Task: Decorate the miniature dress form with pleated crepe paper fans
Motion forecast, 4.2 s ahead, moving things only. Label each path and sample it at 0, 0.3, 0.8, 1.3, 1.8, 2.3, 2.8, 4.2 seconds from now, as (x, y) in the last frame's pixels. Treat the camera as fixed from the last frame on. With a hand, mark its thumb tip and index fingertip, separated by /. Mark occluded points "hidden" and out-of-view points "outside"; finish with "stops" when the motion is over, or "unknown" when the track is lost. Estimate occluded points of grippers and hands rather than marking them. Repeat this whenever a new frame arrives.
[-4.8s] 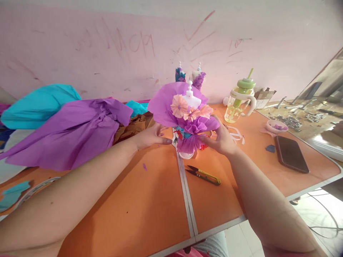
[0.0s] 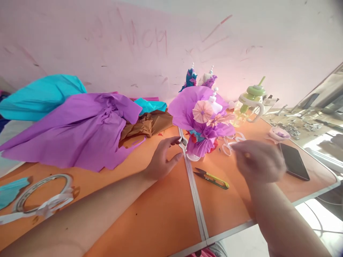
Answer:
left hand: (182, 154)/(181, 139) (190, 158)/(185, 136) (191, 167)/(195, 158) (193, 169)/(198, 160) stops
right hand: (235, 144)/(235, 141) (214, 144)/(212, 145) (213, 142)/(212, 144) (211, 141)/(210, 142) (211, 140)/(211, 139) (208, 139)/(209, 139) stops

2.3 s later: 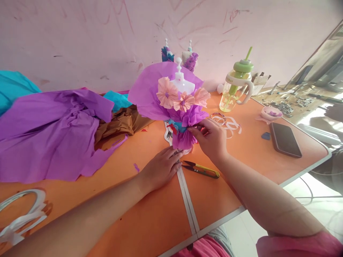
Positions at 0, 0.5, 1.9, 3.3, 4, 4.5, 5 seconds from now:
right hand: (189, 128)/(192, 128) (189, 131)/(193, 130) (189, 130)/(192, 130) (190, 132)/(199, 127) (191, 134)/(194, 132) (194, 135)/(197, 126) (193, 127)/(200, 117)

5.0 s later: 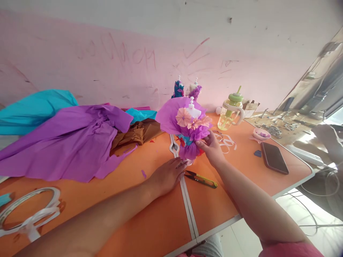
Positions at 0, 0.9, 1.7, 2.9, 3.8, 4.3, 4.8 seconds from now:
miniature dress form with purple crepe paper and peach fans: (189, 127) (190, 127) (193, 126) (190, 128) (191, 128) (195, 129) (195, 129)
left hand: (183, 172)/(190, 163) (183, 173)/(189, 160) (184, 174)/(188, 160) (182, 172)/(185, 159) (184, 175)/(186, 161) (185, 175)/(188, 163) (181, 171)/(182, 163)
right hand: (197, 141)/(202, 133) (205, 149)/(204, 147) (201, 152)/(201, 151) unknown

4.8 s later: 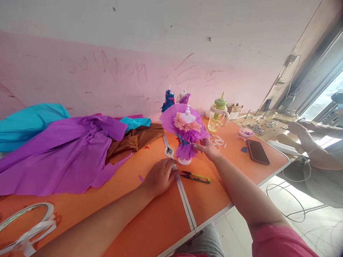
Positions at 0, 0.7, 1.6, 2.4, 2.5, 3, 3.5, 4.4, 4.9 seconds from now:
left hand: (176, 171)/(177, 164) (185, 142)/(182, 141) (180, 142)/(178, 144) (180, 153)/(177, 151) (180, 153)/(179, 151) (179, 147)/(177, 146) (181, 145)/(177, 143) (184, 145)/(180, 136) (180, 139)/(180, 136)
right hand: (194, 146)/(197, 129) (195, 141)/(197, 136) (191, 140)/(194, 137) (188, 144)/(194, 140) (188, 144)/(194, 140) (188, 143)/(194, 141) (187, 143)/(193, 140) (186, 144)/(191, 140) (186, 145)/(191, 142)

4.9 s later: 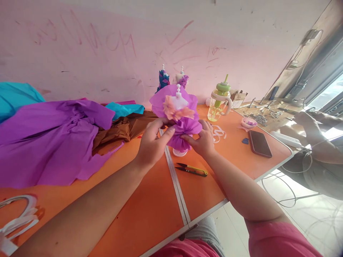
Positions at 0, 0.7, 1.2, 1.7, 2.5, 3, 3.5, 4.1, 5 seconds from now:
miniature dress form with purple crepe paper and peach fans: (178, 119) (180, 119) (180, 118) (181, 118) (182, 116) (181, 115) (185, 116) (189, 115) (186, 116)
left hand: (174, 129)/(174, 125) (160, 128)/(157, 122) (181, 151)/(179, 141) (178, 150)/(181, 143) (180, 148)/(175, 132) (177, 150)/(178, 143) (175, 156)/(178, 155) (183, 156)/(184, 150) (177, 131)/(177, 133)
right hand: (181, 135)/(187, 132) (184, 134)/(190, 131) (185, 134)/(189, 132) (184, 132)/(187, 131) (201, 132)/(200, 134) (197, 139)/(195, 139) (193, 142)/(197, 143) (208, 126)/(205, 124) (185, 132)/(203, 110)

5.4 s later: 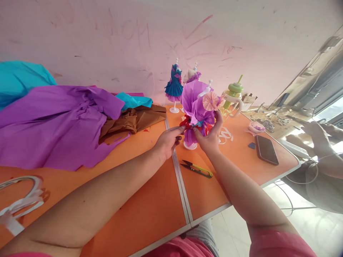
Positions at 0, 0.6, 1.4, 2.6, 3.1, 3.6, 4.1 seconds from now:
white tape roll with loose backing strip: (16, 195) (16, 195) (16, 195) (16, 195) (84, 179) (123, 169) (148, 163)
left hand: (186, 126)/(186, 129) (194, 135)/(190, 137) (192, 132)/(188, 133) (158, 157)/(146, 151) unknown
right hand: (197, 129)/(217, 109) (197, 129)/(212, 112) (212, 134)/(213, 130) (180, 165)/(182, 166) (168, 168)/(172, 167) (150, 161)/(151, 160) (133, 175)/(135, 179)

